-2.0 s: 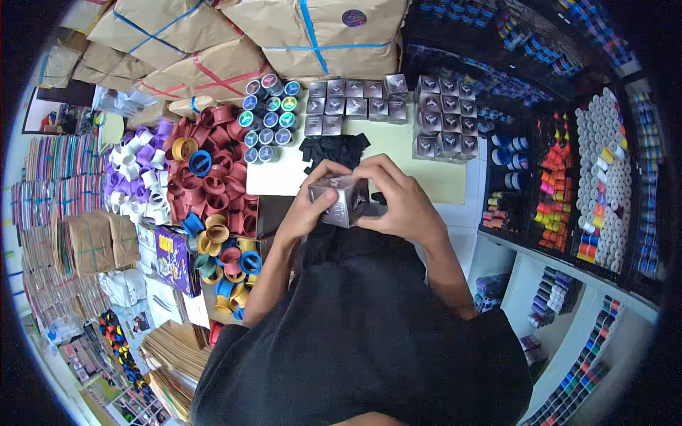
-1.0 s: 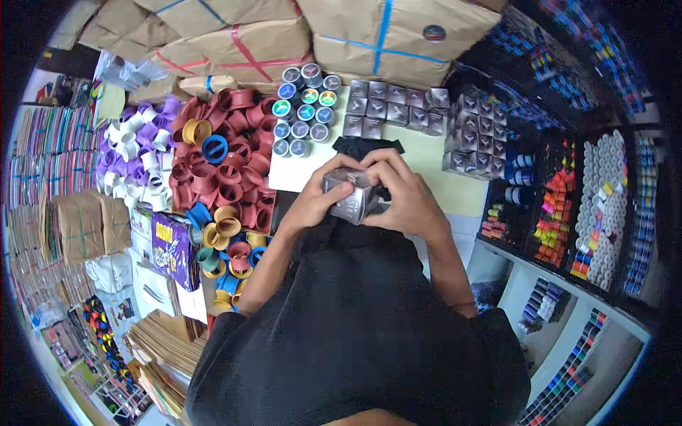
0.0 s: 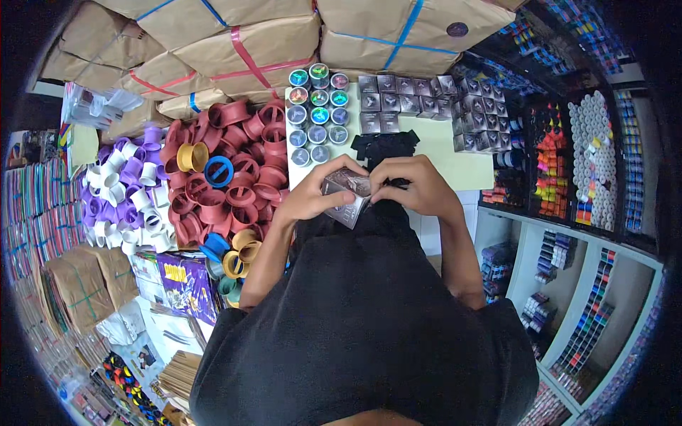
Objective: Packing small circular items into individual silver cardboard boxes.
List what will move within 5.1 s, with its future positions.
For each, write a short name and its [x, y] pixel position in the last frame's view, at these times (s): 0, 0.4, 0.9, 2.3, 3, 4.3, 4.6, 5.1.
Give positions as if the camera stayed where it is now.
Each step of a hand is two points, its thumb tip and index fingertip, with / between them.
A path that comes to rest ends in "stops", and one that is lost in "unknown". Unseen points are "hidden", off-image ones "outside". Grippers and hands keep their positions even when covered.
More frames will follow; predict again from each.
silver cardboard box: [347, 196] [346, 197] [338, 142] [356, 130] [367, 141] [265, 202] [290, 181] [468, 198]
thread spool with holographic cap: [296, 115] [296, 115] [296, 115] [296, 115] [296, 115] hidden [311, 134] [520, 225]
small black strip: hidden hidden [416, 167] hidden hidden hidden hidden [523, 250]
left hand: [355, 198]/[361, 177] [356, 208]/[362, 178] [307, 139]/[323, 119] [331, 128]/[328, 139] [339, 147]/[336, 147] [261, 222]/[256, 197] [277, 196]/[280, 166] [461, 197]/[471, 180]
right hand: [377, 198]/[379, 189] [380, 203]/[379, 194] [391, 172]/[395, 145] [386, 143]/[382, 138] [390, 132]/[369, 137] [287, 126]/[289, 124] [316, 151]/[311, 128] [512, 234]/[529, 224]

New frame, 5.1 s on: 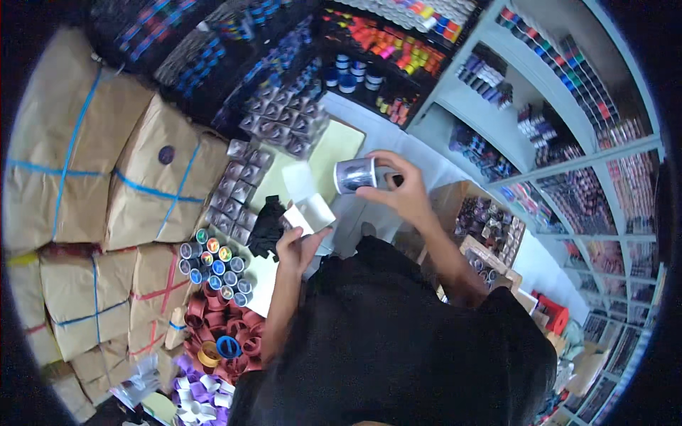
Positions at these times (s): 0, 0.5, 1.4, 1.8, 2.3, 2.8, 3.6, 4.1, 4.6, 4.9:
silver cardboard box: [310, 214] [415, 168] [379, 207] [352, 219] [361, 226] [380, 200] [437, 172] [428, 160] [381, 182] [361, 197]
thread spool with holographic cap: [356, 176] [468, 164] [409, 202] [370, 220] [364, 226] [390, 197] [454, 167] [438, 155] [384, 180] [363, 195]
small black strip: [392, 181] [483, 185] [437, 220] [411, 238] [407, 228] [410, 181] [457, 151] hidden hidden hidden
left hand: [296, 229]/[301, 196] [416, 174]/[416, 148] [390, 223]/[379, 175] [361, 235]/[358, 186] [338, 204]/[367, 201] [358, 183]/[388, 182] [434, 162]/[432, 151] [410, 147]/[428, 148] [352, 166]/[374, 163] [345, 184]/[359, 174]
right hand: [360, 193]/[368, 158] [450, 188]/[464, 151] [404, 225]/[413, 187] [375, 241]/[383, 205] [403, 236]/[389, 210] [410, 185]/[414, 175] [462, 155]/[465, 148] [462, 147]/[453, 143] [401, 170]/[400, 163] [389, 185]/[386, 176]

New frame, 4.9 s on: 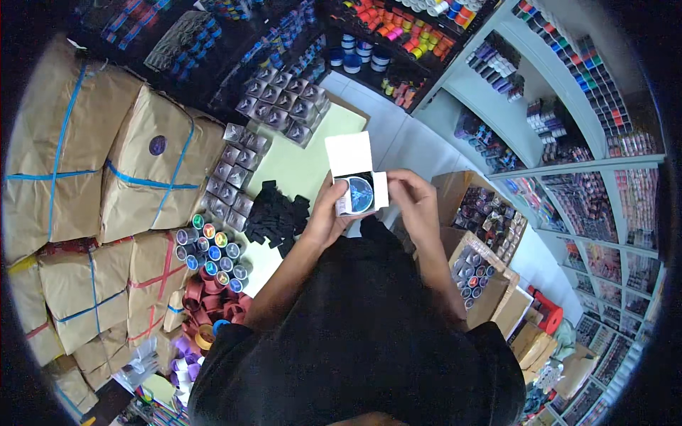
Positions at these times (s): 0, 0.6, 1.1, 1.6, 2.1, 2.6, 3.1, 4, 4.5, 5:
silver cardboard box: [357, 193] [338, 229] [329, 229] [331, 229] [333, 227] [334, 220] [346, 213] [311, 210] [282, 195] [247, 106]
left hand: [340, 179]/[356, 167] [320, 195]/[354, 213] [336, 248]/[321, 207] [336, 251]/[331, 203] [340, 251]/[336, 199] [344, 245]/[334, 192] [346, 228]/[334, 188] [306, 215]/[297, 219] [285, 205]/[266, 210] [256, 103]/[243, 99]
right hand: [387, 182]/[384, 171] [346, 230]/[329, 210] [327, 248]/[319, 215] [336, 258]/[338, 218] [335, 251]/[341, 219] [338, 239]/[336, 210] [339, 220]/[348, 177] [320, 216]/[295, 189] [286, 207]/[283, 177] [308, 151]/[317, 130]

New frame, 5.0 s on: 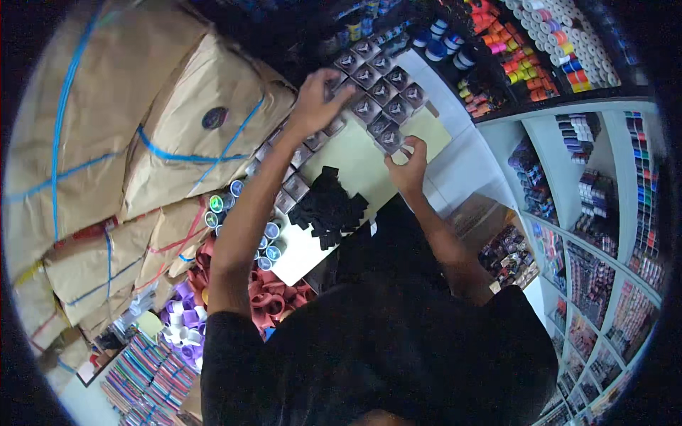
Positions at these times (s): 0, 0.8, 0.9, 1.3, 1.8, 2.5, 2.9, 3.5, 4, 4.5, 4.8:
silver cardboard box: [336, 84] [343, 71] [342, 71] [340, 69] [327, 79] stops
silver cardboard box: [305, 107] [305, 107] [305, 107] [305, 107] [305, 107] [289, 136] [251, 283] [247, 319] [257, 324] [260, 308] [260, 308]
left hand: [353, 90]/[334, 74] [353, 50]/[344, 51] [352, 51]/[343, 51] [346, 47]/[332, 48] [300, 177]/[293, 171] [276, 274]/[272, 270] [259, 309]/[221, 285] [267, 317]/[235, 305] [276, 320]/[248, 316] [277, 325]/[258, 317] [257, 314]/[246, 320]
right hand: [387, 156]/[406, 139] [374, 148]/[390, 138] [374, 147]/[391, 139] [402, 142]/[406, 145] [379, 173]/[383, 177] [294, 140]/[291, 120] [271, 283]/[249, 250] [266, 316]/[239, 297] [273, 328]/[248, 304] [289, 298]/[249, 267] [281, 304]/[254, 272]

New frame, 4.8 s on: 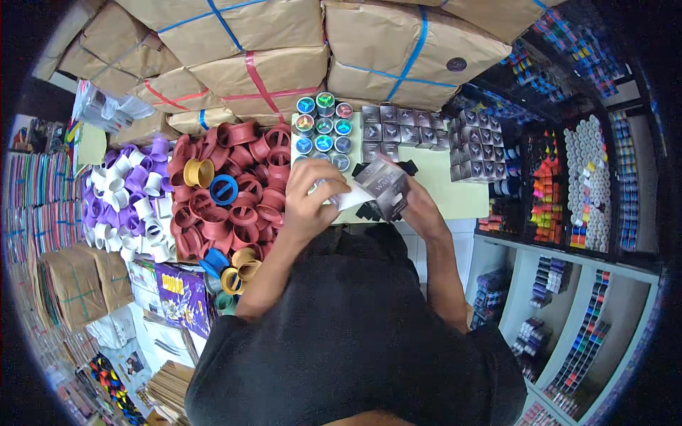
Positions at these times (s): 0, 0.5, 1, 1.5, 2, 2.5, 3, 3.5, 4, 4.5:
silver cardboard box: [384, 186] [449, 190] [457, 209] [457, 218] [395, 219] [273, 200] [278, 180] [328, 158] [371, 164] [385, 174]
thread spool with holographic cap: [305, 124] [305, 124] [305, 124] [305, 124] [305, 124] [306, 124] [320, 136] [346, 151] [379, 161] [380, 179]
left hand: [342, 196]/[343, 187] [431, 218]/[422, 169] [439, 214]/[430, 180] [436, 225]/[431, 199] [389, 239]/[364, 195] [246, 213]/[277, 189] [260, 182]/[283, 165] [311, 150]/[339, 145] [340, 151]/[362, 149] [364, 173]/[374, 170]
right hand: [395, 202]/[384, 160] [419, 202]/[455, 176] [447, 227]/[464, 197] [460, 205]/[452, 204] [401, 216]/[375, 192] [313, 126]/[298, 114] [328, 154]/[318, 120] [353, 173]/[357, 133] [380, 170]/[379, 141] [425, 154]/[424, 151]

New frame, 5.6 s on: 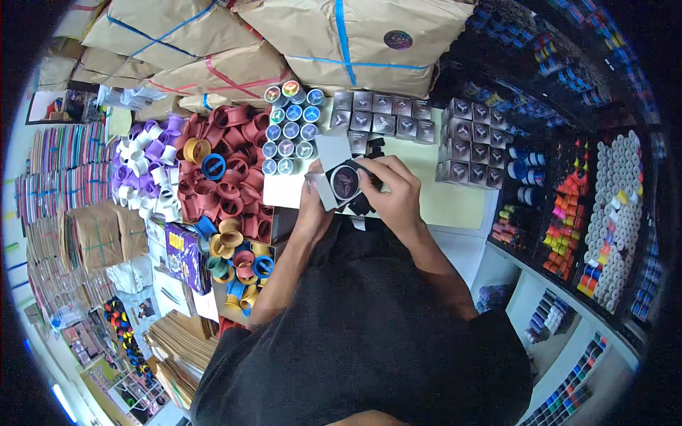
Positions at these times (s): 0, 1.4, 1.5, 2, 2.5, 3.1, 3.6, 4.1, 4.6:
silver cardboard box: [341, 183] [250, 159] [251, 158] [267, 168] [289, 180] [318, 183] [338, 194] [368, 206] [460, 215]
thread spool with holographic cap: [345, 182] [213, 164] [213, 162] hidden hidden hidden hidden hidden hidden
left hand: [316, 170]/[331, 159] [234, 151]/[268, 143] [236, 150]/[268, 143] [260, 162]/[272, 148] [272, 151]/[306, 160] [301, 152]/[332, 157] [326, 169]/[348, 171] [365, 188]/[371, 190] [389, 197]/[389, 195]
right hand: [362, 173]/[362, 160] [272, 143]/[274, 139] [273, 147]/[272, 140] [261, 168]/[287, 133] [289, 174]/[286, 163] [327, 173]/[315, 162] [337, 192]/[333, 180] [367, 210]/[379, 204] [448, 215]/[472, 211]

